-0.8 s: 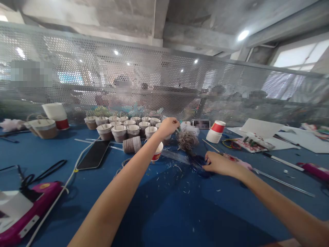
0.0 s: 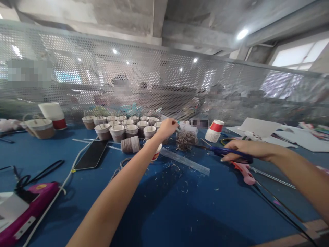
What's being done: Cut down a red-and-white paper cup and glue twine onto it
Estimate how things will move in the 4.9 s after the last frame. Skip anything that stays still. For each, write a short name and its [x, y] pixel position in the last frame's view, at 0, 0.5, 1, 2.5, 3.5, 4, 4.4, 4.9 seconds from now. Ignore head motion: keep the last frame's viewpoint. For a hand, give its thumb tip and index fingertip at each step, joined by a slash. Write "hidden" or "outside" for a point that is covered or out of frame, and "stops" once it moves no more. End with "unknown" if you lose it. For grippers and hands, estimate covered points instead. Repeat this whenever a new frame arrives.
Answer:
tangled bundle of grey twine: [186, 140] [184, 141] [182, 138] [184, 141] [189, 142] [186, 137] [187, 134] [188, 133]
large blue-handled scissors: [222, 152] [210, 155] [191, 142] [200, 142] [207, 142] [209, 140] [205, 142] [201, 144]
small teal tool: hidden hidden [180, 120] [186, 132] [185, 126] [184, 123] [180, 110] [194, 132]
left hand: [177, 125]/[177, 128] [174, 123]/[174, 128] [178, 122]/[177, 125] [183, 136]/[185, 139] [185, 146]/[184, 146] [183, 127]/[180, 128] [182, 113]/[179, 118] [193, 132]/[180, 117]
right hand: [223, 160]/[231, 159] [221, 139]/[211, 162] [196, 129]/[188, 146] [209, 129]/[198, 144] [212, 128]/[205, 149] [211, 128]/[206, 142] [211, 129]/[199, 146] [216, 131]/[194, 149]

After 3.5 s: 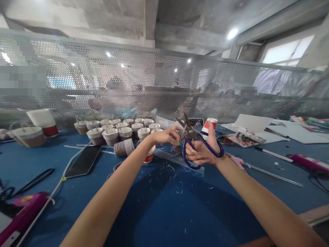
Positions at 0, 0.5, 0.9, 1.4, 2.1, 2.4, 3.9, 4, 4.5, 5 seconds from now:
tangled bundle of grey twine: [182, 142] [180, 137] [180, 134] [182, 133] [182, 133] [183, 133] [177, 145] [177, 145] [182, 147] [177, 124]
large blue-handled scissors: [196, 141] [199, 139] [195, 141] [191, 143] [193, 143] [194, 143] [198, 143] [200, 145] [207, 150] [207, 164]
small teal tool: [176, 126] [175, 123] [171, 111] [187, 132] [179, 139] [181, 139] hidden [104, 142] hidden hidden
loose length of grey twine: hidden hidden hidden hidden hidden hidden [110, 180] [112, 180] [91, 169] [91, 169]
left hand: [178, 146]/[176, 146] [174, 127]/[172, 128] [173, 113]/[170, 118] [185, 132]/[172, 117] [181, 141]/[176, 138] [182, 141]/[177, 139] [110, 111]/[98, 114] [116, 133]/[107, 131] [182, 145]/[186, 136] [172, 128]/[173, 116]
right hand: [203, 126]/[196, 148] [202, 127]/[197, 141] [202, 127]/[191, 145] [207, 130]/[186, 149] [207, 129]/[191, 151] [208, 129]/[194, 150] [193, 138]/[198, 147] [197, 145]/[202, 148] [204, 157]/[205, 155] unknown

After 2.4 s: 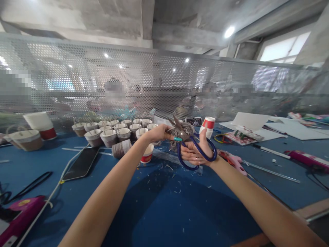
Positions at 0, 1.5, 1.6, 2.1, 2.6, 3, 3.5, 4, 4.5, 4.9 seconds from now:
tangled bundle of grey twine: [181, 132] [175, 145] [175, 145] [180, 147] [174, 124] [172, 118] [178, 118] [176, 123] [176, 124] [181, 120]
large blue-handled scissors: [190, 143] [196, 142] [198, 144] [205, 149] [204, 163] stops
small teal tool: [178, 139] hidden [101, 144] hidden hidden hidden [150, 105] [161, 115] [163, 123] [149, 110]
loose length of grey twine: hidden [106, 182] [109, 181] [88, 171] stops
left hand: [179, 141]/[174, 139] [107, 112]/[95, 115] [114, 134]/[105, 133] [179, 145]/[183, 135] [169, 128]/[170, 116] [166, 121]/[162, 110] [151, 108]/[149, 102] [160, 118]/[161, 109] [162, 124]/[164, 112] [147, 111]/[154, 106]
right hand: [204, 128]/[191, 150] [191, 138]/[196, 146] [195, 144]/[200, 147] [202, 156]/[203, 154] unknown

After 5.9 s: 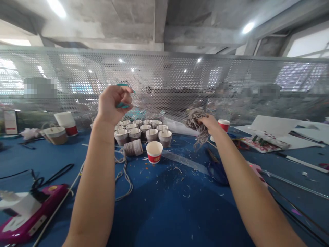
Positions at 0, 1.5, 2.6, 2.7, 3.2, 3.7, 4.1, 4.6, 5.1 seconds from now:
tangled bundle of grey twine: [197, 121] [186, 123] [185, 121] [185, 121] [181, 124] [180, 118] [184, 120] [186, 123] [183, 122]
small teal tool: [124, 89] [174, 102] hidden hidden hidden hidden hidden hidden hidden
left hand: [124, 87]/[132, 95] [167, 103]/[168, 110] [177, 116]/[177, 107] [178, 118]/[179, 108] [168, 114]/[172, 108] [163, 112]/[165, 102] [153, 109]/[152, 100] [173, 114]/[173, 109] [173, 121]/[174, 111]
right hand: [198, 121]/[199, 119] [184, 117]/[181, 114] [184, 116]/[182, 112] [184, 116]/[182, 111] [176, 114]/[176, 108] [184, 114]/[181, 106] [190, 111]/[190, 106] [188, 112]/[186, 110] [187, 112]/[181, 108]

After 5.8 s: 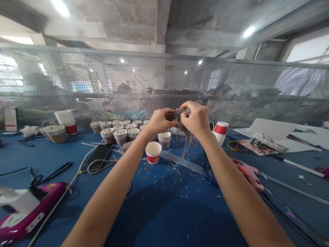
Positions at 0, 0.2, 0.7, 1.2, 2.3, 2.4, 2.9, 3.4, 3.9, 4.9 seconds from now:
tangled bundle of grey twine: [182, 123] [180, 122] [177, 120] [183, 120] [190, 117] [189, 116] [182, 124] [182, 128] [173, 118] [182, 117]
small teal tool: hidden hidden hidden hidden [152, 112] [155, 115] hidden hidden hidden [138, 114]
left hand: [176, 123]/[178, 114] [175, 122]/[176, 114] [174, 122]/[175, 112] [175, 123]/[180, 112] [149, 114]/[151, 108] [153, 113]/[159, 105] [173, 125]/[176, 116] [173, 126]/[174, 116] [163, 117]/[162, 105] [143, 116]/[137, 112]
right hand: [187, 114]/[181, 111] [184, 116]/[177, 113] [184, 117]/[177, 112] [190, 114]/[185, 111] [203, 107]/[203, 106] [202, 108]/[201, 107] [187, 113]/[185, 114] [186, 113]/[183, 116] [186, 115]/[180, 113] [199, 111]/[198, 109]

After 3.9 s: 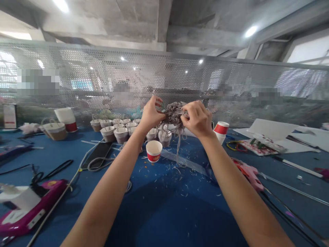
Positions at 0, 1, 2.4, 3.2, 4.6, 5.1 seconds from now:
tangled bundle of grey twine: [175, 117] [183, 116] [185, 117] [192, 116] [188, 125] [187, 115]
small teal tool: hidden [139, 112] hidden [163, 115] [133, 84] [158, 100]
left hand: [164, 116]/[163, 104] [144, 115]/[138, 111] [175, 107]/[180, 111] [163, 116]/[163, 118] [129, 80]/[135, 85] [159, 103]/[155, 108]
right hand: [187, 114]/[182, 112] [201, 110]/[199, 108] [192, 100]/[187, 108] [203, 106]/[197, 108] [190, 119]/[188, 121] [198, 108]/[195, 109]

